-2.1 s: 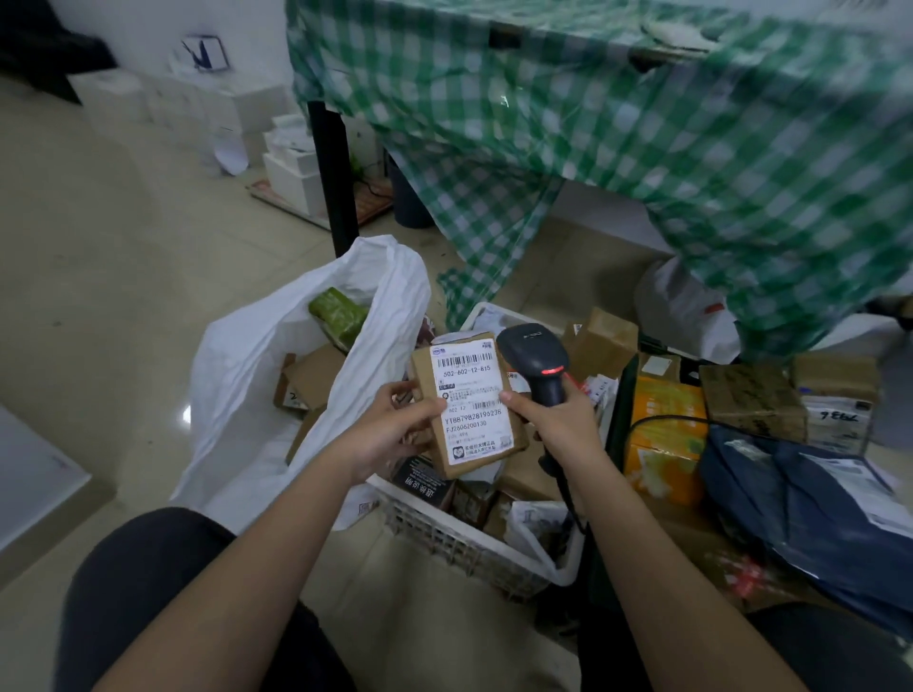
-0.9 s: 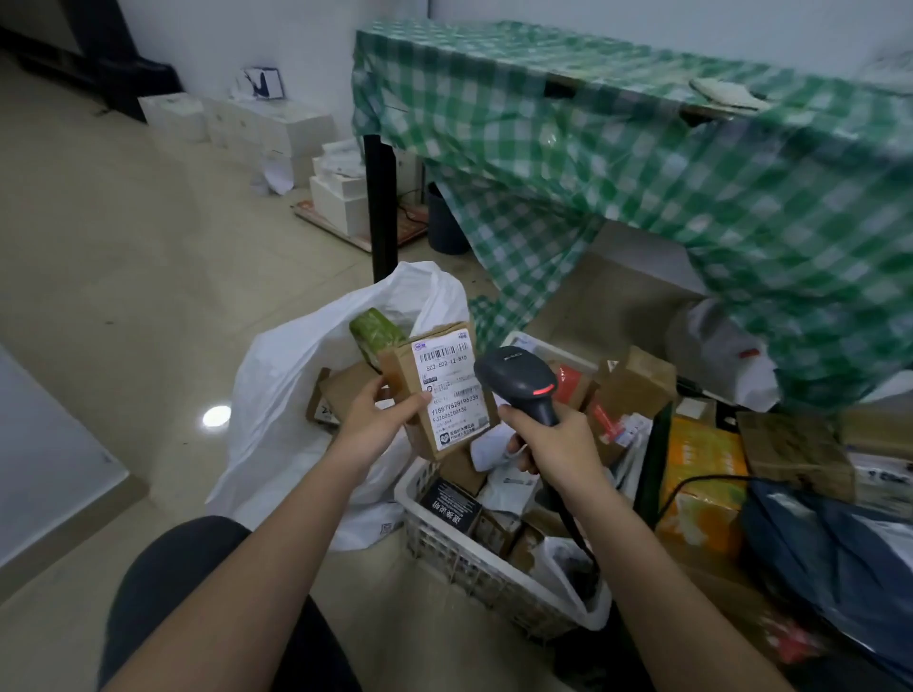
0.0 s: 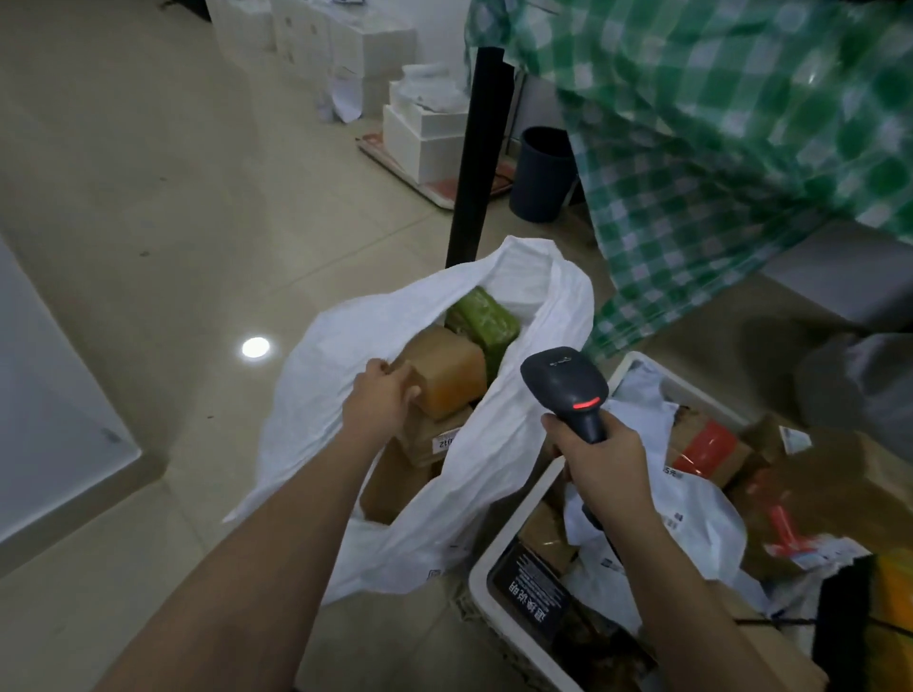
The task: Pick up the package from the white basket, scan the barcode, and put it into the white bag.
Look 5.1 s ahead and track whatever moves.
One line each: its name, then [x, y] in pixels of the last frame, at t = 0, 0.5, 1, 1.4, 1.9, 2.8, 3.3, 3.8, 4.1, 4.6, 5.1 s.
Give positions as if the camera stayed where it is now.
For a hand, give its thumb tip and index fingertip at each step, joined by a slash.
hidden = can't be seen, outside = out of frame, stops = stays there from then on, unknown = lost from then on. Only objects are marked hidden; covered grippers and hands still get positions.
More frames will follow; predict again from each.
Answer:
black handheld barcode scanner: [573, 397] [679, 465] [906, 622] outside [836, 617] [672, 594] [778, 593] [807, 681] [804, 687] [623, 503] [553, 451]
small cardboard box with scribbled label: [763, 642] [763, 642] [783, 690] [790, 650] [710, 642] [591, 674] [586, 560] [586, 533] [584, 531] [377, 446] [406, 410]
left hand: [415, 385]/[409, 363] [513, 411]/[511, 381] [731, 684]/[735, 567] [754, 665]/[707, 536] [685, 581]/[610, 548] [570, 664]/[532, 581] [584, 577]/[529, 495] [598, 557]/[523, 466] [595, 557]/[520, 461] [380, 463]/[314, 392] [404, 434]/[375, 376]
right hand: [547, 416]/[559, 440] [650, 487]/[656, 506] [863, 637]/[866, 655] [884, 641]/[881, 656] [772, 633]/[805, 663] [630, 633]/[639, 625] [748, 636]/[745, 641] outside outside [596, 541]/[604, 556] [532, 485]/[548, 505]

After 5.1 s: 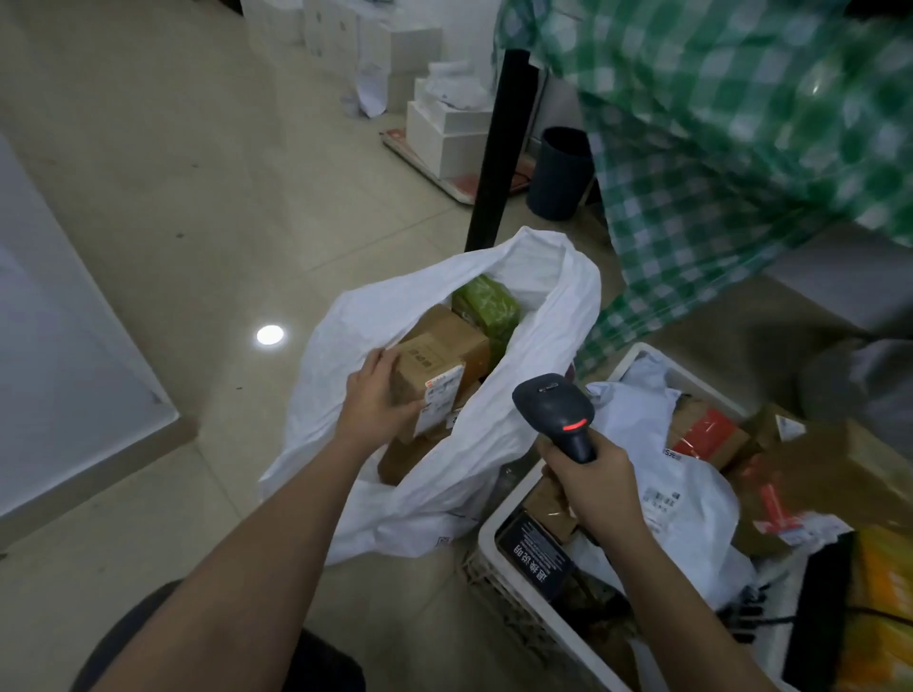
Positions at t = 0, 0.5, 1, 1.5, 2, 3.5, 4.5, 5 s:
black handheld barcode scanner: [561, 418] [522, 407] [730, 484] [774, 471] [823, 506] [701, 554] [798, 503] [864, 506]
small cardboard box with scribbled label: [425, 385] [359, 424] stops
pale grey poly mailer marked 231: [632, 417] [632, 417] [632, 417] [627, 450] [687, 440] [601, 570] [665, 476] [647, 421]
left hand: [425, 402]/[400, 348] [382, 383]/[381, 361] [580, 409]/[576, 392] [640, 413]/[630, 378] [648, 448]/[653, 438] [595, 575]/[574, 562] [664, 483]/[627, 456] [633, 421]/[623, 422]
right hand: [541, 447]/[555, 465] [506, 433]/[518, 445] [696, 501]/[695, 513] [740, 485]/[744, 487] [773, 511]/[774, 520] [661, 594]/[673, 580] [738, 529]/[756, 523] [819, 538]/[822, 543]

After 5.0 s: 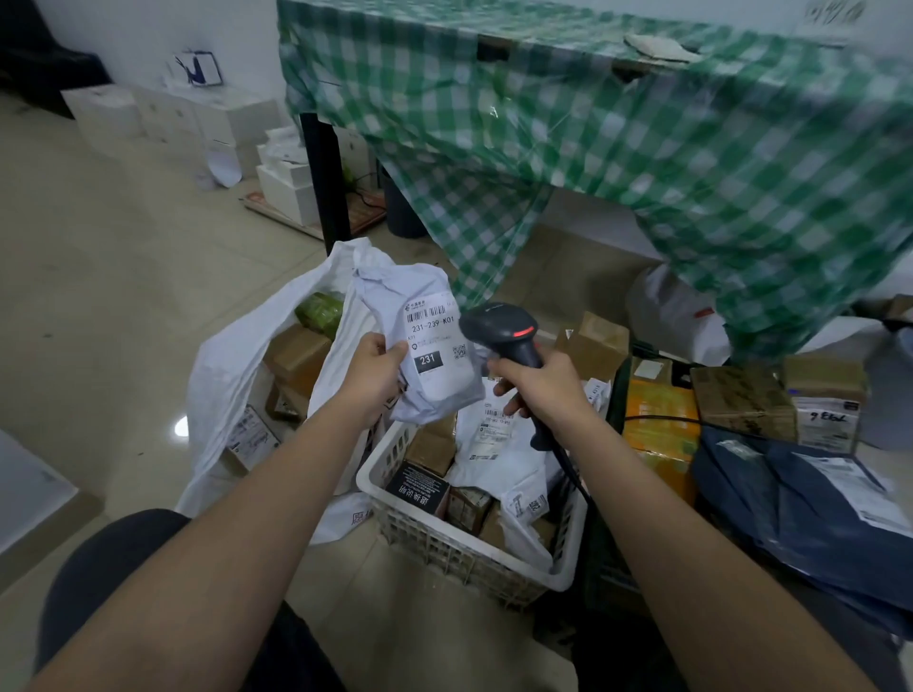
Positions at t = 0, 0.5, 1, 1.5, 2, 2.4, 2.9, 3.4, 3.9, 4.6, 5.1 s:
black handheld barcode scanner: [509, 338] [488, 345] [462, 333] [372, 341] [371, 346] [421, 360] [578, 396] [630, 416] [619, 408] [502, 352] [469, 343]
pale grey poly mailer marked 231: [424, 342] [416, 333] [364, 338] [217, 358] [290, 403] [274, 418] stops
flat white mailer marked 2005: [525, 522] [525, 522] [525, 522] [525, 522] [525, 522] [525, 522] [525, 522] [569, 520] [553, 480] [424, 428] [402, 404]
left hand: [401, 340]/[398, 345] [397, 332]/[396, 334] [341, 338]/[340, 344] [202, 358]/[200, 366] [276, 389]/[279, 379] [313, 366]/[316, 352] [498, 442]/[495, 431] [580, 583]/[578, 537] [522, 467]/[520, 476] [397, 363]/[407, 365] [372, 349]/[367, 338]
right hand: [493, 365]/[499, 368] [477, 380]/[485, 397] [445, 372]/[450, 377] [359, 369]/[369, 369] [359, 368]/[364, 375] [411, 383]/[416, 393] [557, 417]/[561, 427] [609, 436]/[612, 443] [594, 428]/[597, 432] [471, 379]/[485, 375] [440, 383]/[452, 370]

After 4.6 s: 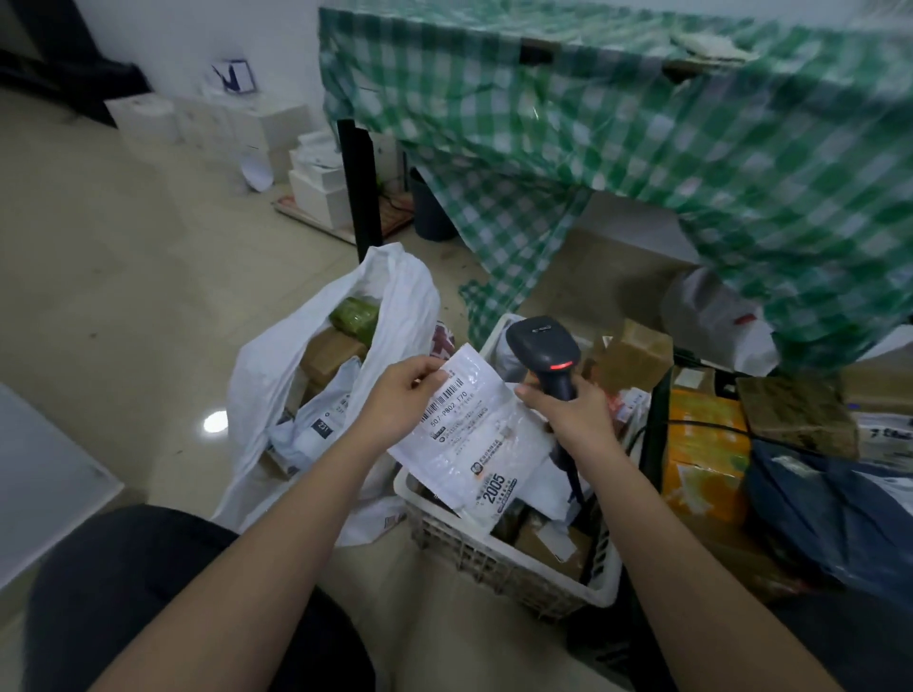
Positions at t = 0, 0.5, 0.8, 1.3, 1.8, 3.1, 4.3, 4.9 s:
black handheld barcode scanner: [549, 361] [516, 352] [536, 338] [523, 373] [508, 371] [419, 285] [398, 305] [483, 303]
flat white mailer marked 2005: [468, 437] [447, 412] [453, 391] [441, 372] [442, 368] [351, 328] [360, 334] [385, 347]
left hand: [443, 371]/[453, 373] [418, 357]/[413, 345] [389, 368]/[379, 352] [388, 337]/[389, 329] [390, 333]/[391, 324] [332, 326]/[325, 319] [369, 341]/[360, 317] [358, 350]/[337, 322]
right hand: [517, 389]/[531, 385] [486, 392]/[500, 379] [499, 374]/[512, 363] [508, 397]/[515, 411] [490, 399]/[504, 422] [404, 303]/[413, 314] [373, 329]/[388, 322] [460, 329]/[470, 326]

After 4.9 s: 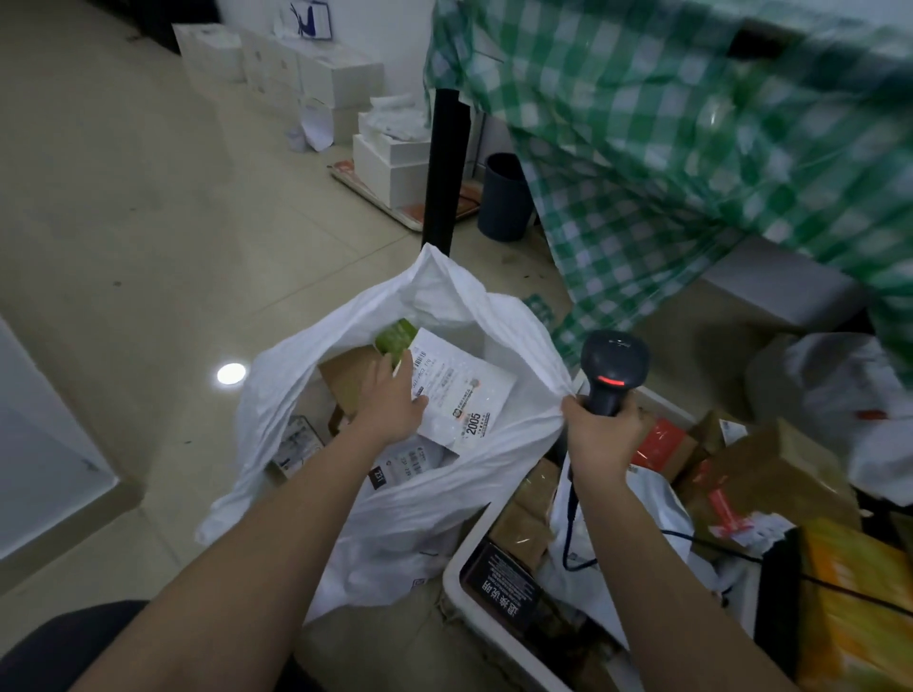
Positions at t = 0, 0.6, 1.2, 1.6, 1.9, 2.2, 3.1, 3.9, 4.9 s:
black handheld barcode scanner: [611, 374] [692, 438] outside outside [908, 543] [831, 532] [752, 580] [783, 558] [747, 575]
flat white mailer marked 2005: [456, 390] [427, 399] stops
long cardboard box with red tape: [767, 485] [767, 485] [767, 485] [763, 467] [734, 460] [634, 482] [591, 632] [585, 514] [529, 476]
large white woven bag: [388, 428] [357, 418] stops
left hand: [424, 391]/[402, 346] [518, 427]/[531, 408] [788, 488]/[791, 454] [852, 492]/[792, 444] [770, 439]/[732, 399] [599, 456]/[578, 421] [647, 579]/[590, 495] [608, 575]/[556, 462] [538, 526]/[497, 429]
right hand: [571, 400]/[586, 399] [657, 460]/[670, 465] [884, 532]/[903, 541] [895, 539]/[904, 541] [859, 555]/[863, 557] [782, 535]/[791, 541] [686, 593]/[706, 576] [737, 586]/[738, 580] [688, 595]/[695, 627]

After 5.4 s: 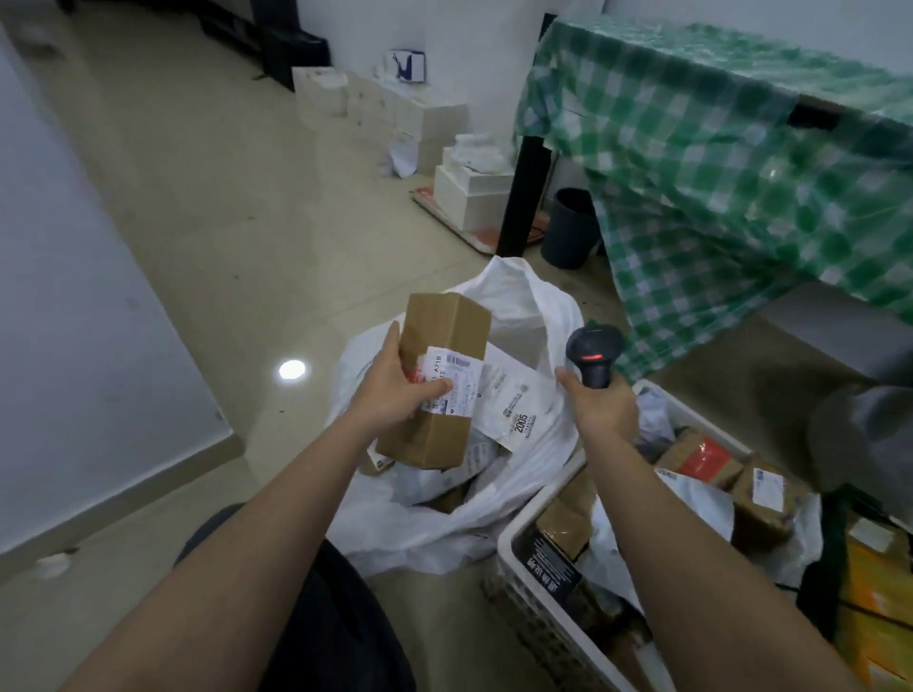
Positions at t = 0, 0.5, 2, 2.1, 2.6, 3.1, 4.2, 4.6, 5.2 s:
black handheld barcode scanner: [595, 355] [645, 328] [784, 524] [780, 527] [871, 505] outside [822, 574] [775, 547] [586, 414]
long cardboard box with red tape: [435, 380] [509, 369] [453, 402] stops
white poly mailer with black printed edge: [671, 528] [671, 528] [643, 540] [639, 542] [713, 483] [744, 499] [689, 465] [627, 462] [393, 401]
large white woven bag: [456, 421] [459, 405] [408, 432] stops
left hand: [453, 382]/[409, 320] [519, 377]/[505, 342] [631, 482]/[604, 432] [627, 478]/[607, 444] [738, 435]/[729, 435] [701, 438]/[670, 435] [632, 387]/[627, 382] [566, 386]/[573, 377] [370, 380]/[371, 376]
right hand: [560, 364]/[582, 377] [613, 353]/[627, 343] [747, 537]/[762, 541] [743, 537]/[755, 539] [803, 492]/[824, 497] [858, 476]/[877, 500] [767, 588]/[775, 631] [722, 562]/[725, 587] [558, 429]/[563, 445]

